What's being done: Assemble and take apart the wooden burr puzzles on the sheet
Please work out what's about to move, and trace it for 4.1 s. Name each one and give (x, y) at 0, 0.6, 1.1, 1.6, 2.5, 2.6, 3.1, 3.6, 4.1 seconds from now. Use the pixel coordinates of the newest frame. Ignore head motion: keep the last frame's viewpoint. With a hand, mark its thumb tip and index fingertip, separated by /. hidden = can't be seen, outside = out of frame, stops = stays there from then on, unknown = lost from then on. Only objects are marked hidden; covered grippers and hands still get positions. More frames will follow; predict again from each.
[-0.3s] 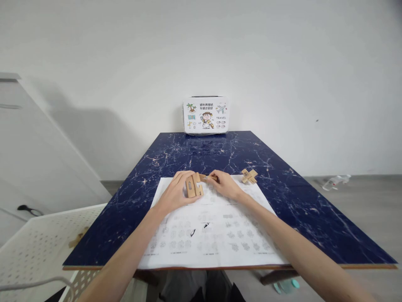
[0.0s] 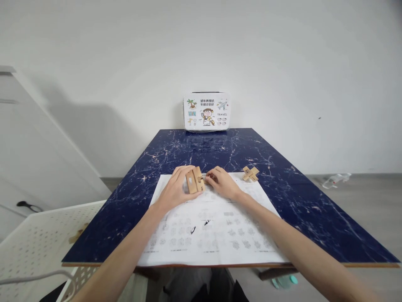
wooden puzzle piece with central slot: (191, 181) (185, 173) (189, 172) (192, 173) (194, 176) (195, 174) (187, 180) (188, 183) (189, 183)
notched wooden puzzle piece: (207, 179) (199, 180) hidden hidden hidden hidden hidden hidden hidden
left hand: (201, 192)/(197, 168) (192, 174)/(189, 162) (184, 169)/(192, 162) (193, 180)/(195, 163) (192, 177)/(193, 168) (188, 172)/(191, 171) (187, 172)/(184, 184) (186, 175)/(185, 186) (187, 177)/(187, 187)
right hand: (207, 176)/(207, 179) (203, 174)/(206, 182) (201, 178)/(205, 186) (202, 177)/(207, 186) (204, 173)/(208, 183) (205, 172)/(209, 182) (201, 178)/(206, 186) (200, 182)/(198, 187) (199, 181)/(198, 187)

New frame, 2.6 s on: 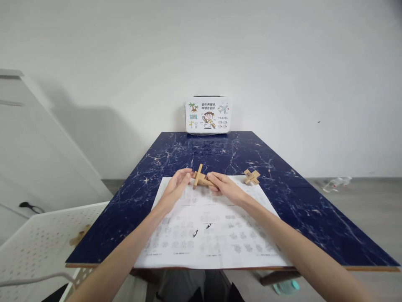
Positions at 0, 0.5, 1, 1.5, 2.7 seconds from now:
wooden puzzle piece with central slot: (197, 176) (190, 182) (190, 185) (192, 185) (187, 179)
left hand: (191, 175)/(193, 174) (190, 175)/(186, 186) (188, 177)/(188, 188) (190, 179)/(189, 189) (186, 172)/(184, 183)
right hand: (207, 175)/(211, 184) (204, 180)/(208, 188) (202, 184)/(200, 190) (202, 183)/(200, 190) (211, 174)/(210, 178)

